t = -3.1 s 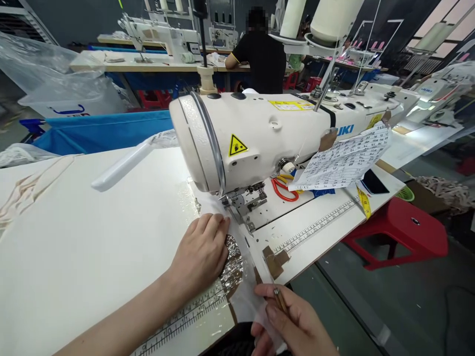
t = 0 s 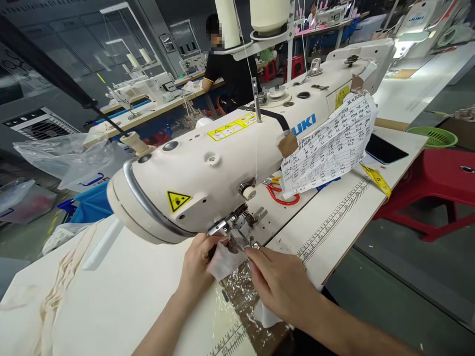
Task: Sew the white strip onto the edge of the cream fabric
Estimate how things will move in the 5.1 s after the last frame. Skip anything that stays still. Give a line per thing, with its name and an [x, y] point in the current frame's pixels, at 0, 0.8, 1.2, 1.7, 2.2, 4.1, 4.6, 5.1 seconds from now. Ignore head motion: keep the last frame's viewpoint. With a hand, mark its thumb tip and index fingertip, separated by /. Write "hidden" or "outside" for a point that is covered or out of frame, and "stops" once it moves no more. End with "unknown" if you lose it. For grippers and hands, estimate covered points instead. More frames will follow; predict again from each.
wooden-handled awl: [242, 246] [239, 246] [240, 248] [275, 304] hidden [280, 298] [270, 284] [258, 269]
sheer cream fabric piece: [230, 264] [229, 263] [232, 262] [243, 275] [270, 294] [261, 326] [259, 318] [251, 302]
white strip: hidden hidden hidden [263, 275] hidden [251, 279] [244, 270] [239, 260]
left hand: [223, 244]/[226, 242] [223, 241]/[225, 240] [220, 241]/[223, 242] [222, 254]/[233, 246] [228, 264]/[237, 243] [219, 258]/[231, 242] [220, 259]/[231, 245] [223, 261]/[231, 248]
right hand: [254, 263]/[244, 256] [251, 262]/[243, 251] [252, 262]/[244, 253] [284, 310]/[267, 306] unknown

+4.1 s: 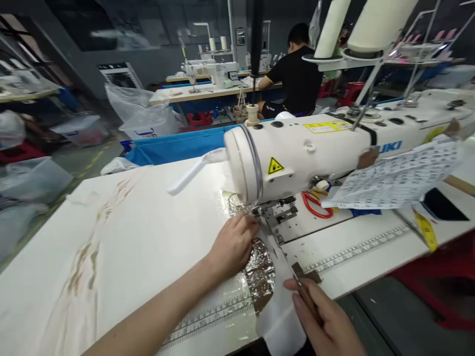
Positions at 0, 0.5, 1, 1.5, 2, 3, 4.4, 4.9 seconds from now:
wooden-handled awl: [301, 288] [295, 272] [285, 256] [280, 259] [277, 282] [273, 236] [271, 232] [295, 296]
sheer cream fabric piece: [278, 302] [278, 295] [272, 280] [266, 274] [260, 275] [258, 248] [260, 250] [274, 281]
white strip: [281, 260] [277, 251] [296, 286] stops
left hand: [251, 233]/[264, 225] [251, 233]/[264, 227] [254, 237]/[263, 229] [253, 235]/[260, 221] [257, 220]/[257, 224] [255, 219]/[255, 221] [252, 222]/[261, 223] [260, 237]/[266, 227]
right hand: [295, 290]/[285, 284] [291, 274]/[280, 270] [285, 260]/[274, 255] [280, 263]/[268, 253] [282, 287]/[268, 272] [281, 248]/[274, 239] [280, 249]/[274, 237] [312, 311]/[293, 298]

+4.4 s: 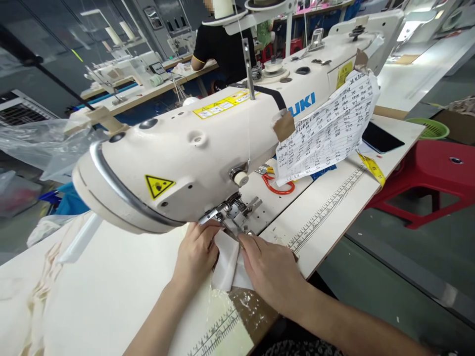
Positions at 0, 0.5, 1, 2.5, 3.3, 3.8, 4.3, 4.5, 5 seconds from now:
wooden-handled awl: [235, 236] [270, 294] [269, 288] [241, 256] [276, 260] [285, 256] [284, 255] [284, 257] [268, 259]
sheer cream fabric piece: [227, 261] [247, 290] [248, 284] [236, 266] [237, 262] [210, 237] [205, 234] [203, 233] [198, 230]
left hand: [212, 234]/[222, 231] [223, 248]/[229, 233] [224, 255]/[227, 231] [219, 250]/[225, 230] [235, 261]/[234, 238] [233, 267]/[235, 243] [235, 267]/[235, 240] [236, 266]/[235, 240] [231, 255]/[228, 231]
right hand: [248, 250]/[240, 239] [289, 301]/[269, 298] [286, 295]/[264, 282] [255, 267]/[243, 255] [276, 267]/[267, 266] [282, 260]/[277, 265] [281, 260]/[279, 268] [280, 260]/[278, 268] [270, 267]/[258, 248]

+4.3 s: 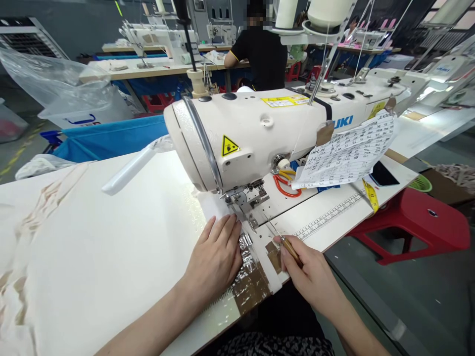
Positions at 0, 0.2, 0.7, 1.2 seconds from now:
wooden-handled awl: [286, 244] [286, 245] [273, 242] [238, 230]
sheer cream fabric piece: [216, 210] [215, 208] [210, 205] [208, 200]
white strip: [266, 266] [266, 266] [266, 266] [245, 228]
left hand: [238, 245]/[241, 223] [238, 244]/[241, 223] [236, 234]/[235, 213] [228, 229]/[232, 213]
right hand: [283, 247]/[278, 255] [283, 247]/[277, 254] [273, 249]/[265, 232] [238, 248]/[231, 240]

